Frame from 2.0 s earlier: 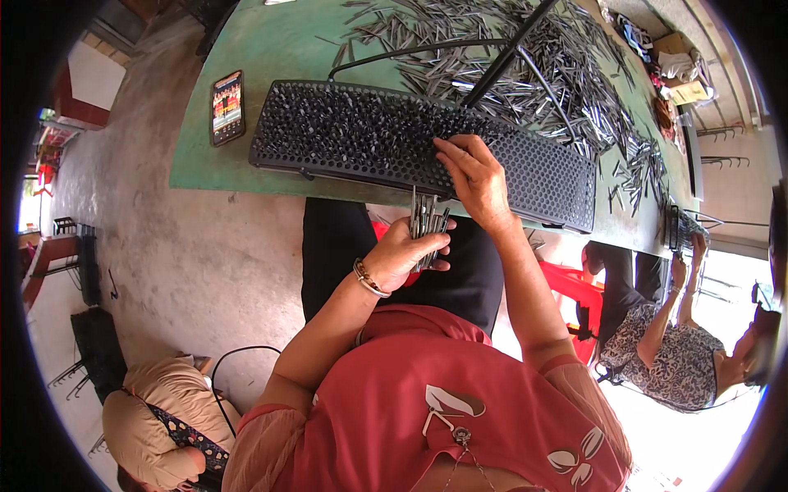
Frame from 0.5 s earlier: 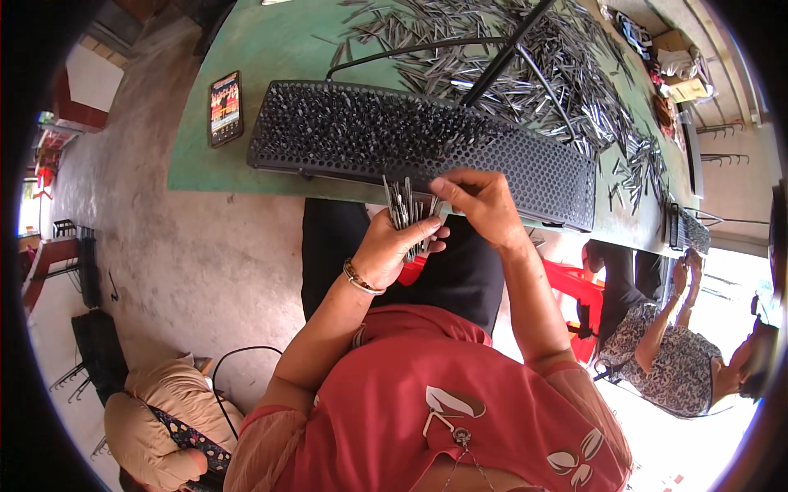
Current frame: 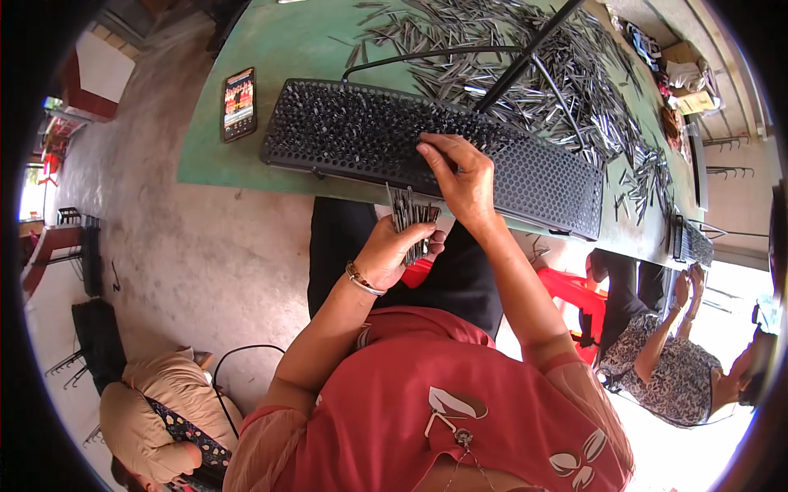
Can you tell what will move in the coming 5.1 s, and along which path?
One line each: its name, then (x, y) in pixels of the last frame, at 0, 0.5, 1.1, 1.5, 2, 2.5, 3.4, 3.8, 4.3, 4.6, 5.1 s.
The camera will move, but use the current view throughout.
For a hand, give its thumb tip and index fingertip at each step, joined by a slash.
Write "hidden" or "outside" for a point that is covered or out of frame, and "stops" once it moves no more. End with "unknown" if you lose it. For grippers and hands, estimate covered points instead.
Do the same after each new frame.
bundle of thin gray sticks: (412, 221) (398, 213) (418, 221) (409, 221) (401, 218) (400, 216) (405, 219) (404, 217) (400, 221) stops
left hand: (431, 226)/(435, 218) (420, 220)/(424, 208) (436, 228)/(442, 218) (428, 221)/(435, 213) (427, 220)/(425, 212) (427, 220)/(425, 209) (426, 219)/(428, 212) (426, 217)/(429, 208) (418, 221)/(422, 215) (418, 221)/(421, 212) (418, 221)/(420, 207)
right hand: (426, 150)/(428, 137) (430, 182)/(432, 176) (442, 193)/(442, 193) (436, 153)/(438, 141) (425, 165)/(424, 147) (431, 170)/(431, 155) (434, 165)/(436, 150) (431, 199)/(432, 196) (425, 152)/(427, 141) (412, 162)/(413, 148) (418, 172)/(422, 156)

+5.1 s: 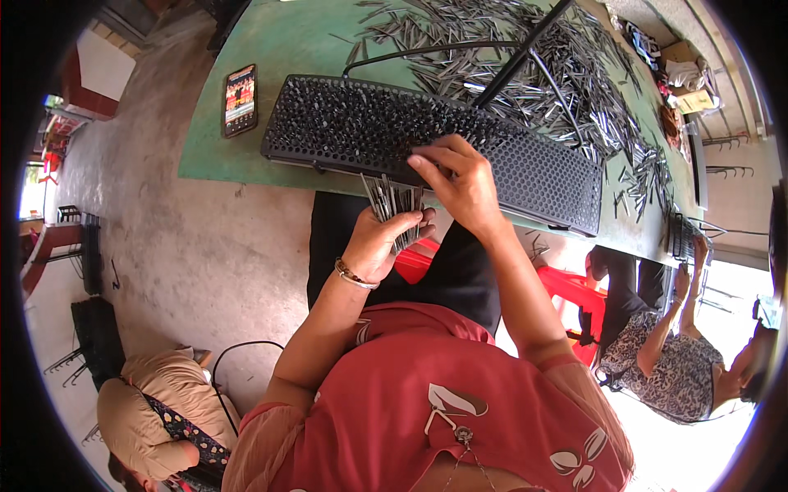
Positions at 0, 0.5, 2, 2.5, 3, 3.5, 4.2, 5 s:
bundle of thin gray sticks: (395, 210) (402, 210) (391, 216) (393, 216) (400, 215) (429, 219) (418, 212) (421, 212)
left hand: (417, 215)/(419, 201) (427, 218)/(431, 208) (415, 215)/(417, 208) (417, 214)/(420, 207) (425, 216)/(431, 206) (451, 226)/(458, 220) (442, 215)/(445, 210) (442, 217)/(443, 211)
right hand: (417, 166)/(421, 150) (427, 196)/(427, 191) (422, 165)/(424, 153) (430, 163)/(429, 148) (446, 181)/(444, 165) (454, 147)/(460, 131) (446, 200)/(447, 194) (461, 149)/(465, 138)

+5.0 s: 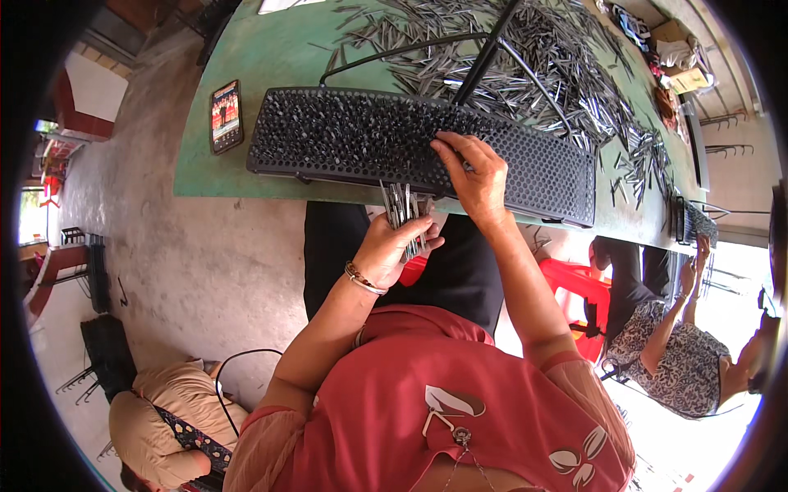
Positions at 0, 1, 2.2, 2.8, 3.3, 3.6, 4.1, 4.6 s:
right hand: (440, 148)/(443, 136) (429, 188)/(427, 184) (433, 162)/(431, 152) (427, 175)/(419, 159) (428, 199)/(427, 191) (435, 157)/(436, 146) (419, 172)/(418, 156) (437, 182)/(438, 179)

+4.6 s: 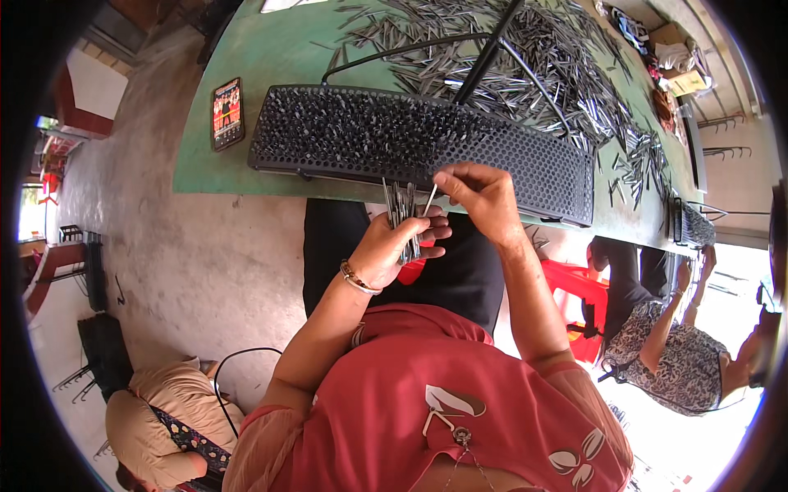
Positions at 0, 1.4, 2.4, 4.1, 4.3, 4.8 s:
bundle of thin gray sticks: (404, 218) (439, 212) (451, 204) (476, 188) (474, 199) (468, 205)
left hand: (423, 222)/(437, 212) (458, 220)/(463, 215) (471, 215)/(481, 211) (494, 195)/(503, 195) (491, 200)/(498, 205) (488, 223)/(492, 221)
right hand: (438, 179)/(439, 177) (473, 139)/(477, 127) (482, 167)/(478, 165) (538, 130)/(531, 124) (520, 123)/(520, 113) (502, 132)/(505, 117)

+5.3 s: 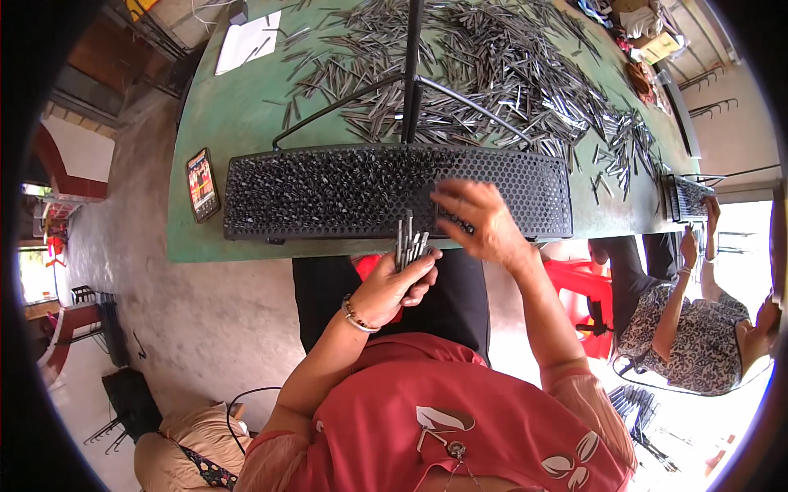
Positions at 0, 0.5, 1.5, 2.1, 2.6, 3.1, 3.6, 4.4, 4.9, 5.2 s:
bundle of thin gray sticks: (410, 248) (429, 237) (431, 241) (441, 240) (447, 242) (449, 241) (461, 239) stops
left hand: (431, 262)/(440, 259) (447, 247)/(457, 250) (445, 251)/(454, 249) (455, 252)/(463, 249) (463, 252)/(471, 253) (465, 253)/(472, 254) (474, 250)/(482, 255) (472, 244)/(481, 241) stops
right hand: (447, 220)/(441, 196) (472, 180)/(474, 168) (447, 163)/(446, 155) (444, 209)/(441, 198) (463, 150)/(464, 141) (455, 181)/(452, 169) (488, 160)/(488, 158) (467, 208)/(467, 209) (495, 143)/(493, 135) (474, 148)/(473, 136)

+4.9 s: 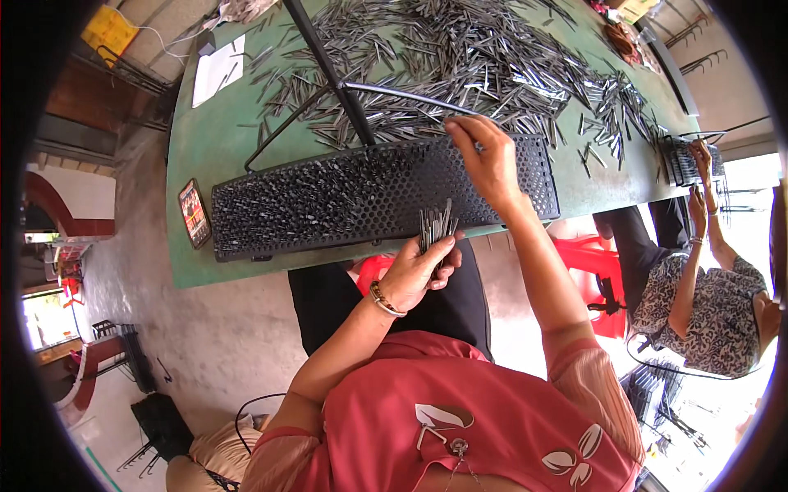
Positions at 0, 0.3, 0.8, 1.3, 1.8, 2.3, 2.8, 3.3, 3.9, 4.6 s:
bundle of thin gray sticks: (436, 231) (433, 233) (427, 227) (423, 220) (438, 237) (434, 233) (422, 224) (410, 222) (429, 232) (426, 237)
thin gray stick: hidden hidden hidden hidden hidden hidden (438, 210) (445, 188) hidden hidden
left hand: (450, 240)/(462, 239) (445, 238)/(460, 240) (442, 232)/(457, 234) (438, 222)/(453, 224) (452, 236)/(463, 242) (449, 238)/(462, 239) (439, 222)/(453, 217) (426, 217)/(441, 213) (444, 233)/(455, 233) (446, 237)/(456, 237)
right hand: (456, 130)/(454, 122) (438, 139)/(436, 126) (439, 143)/(439, 130) (437, 185)/(438, 182) (451, 139)/(451, 128) (441, 146)/(448, 134) (445, 199)/(442, 200) (453, 162)/(446, 159) (455, 140)/(456, 126) (435, 146)/(434, 133)

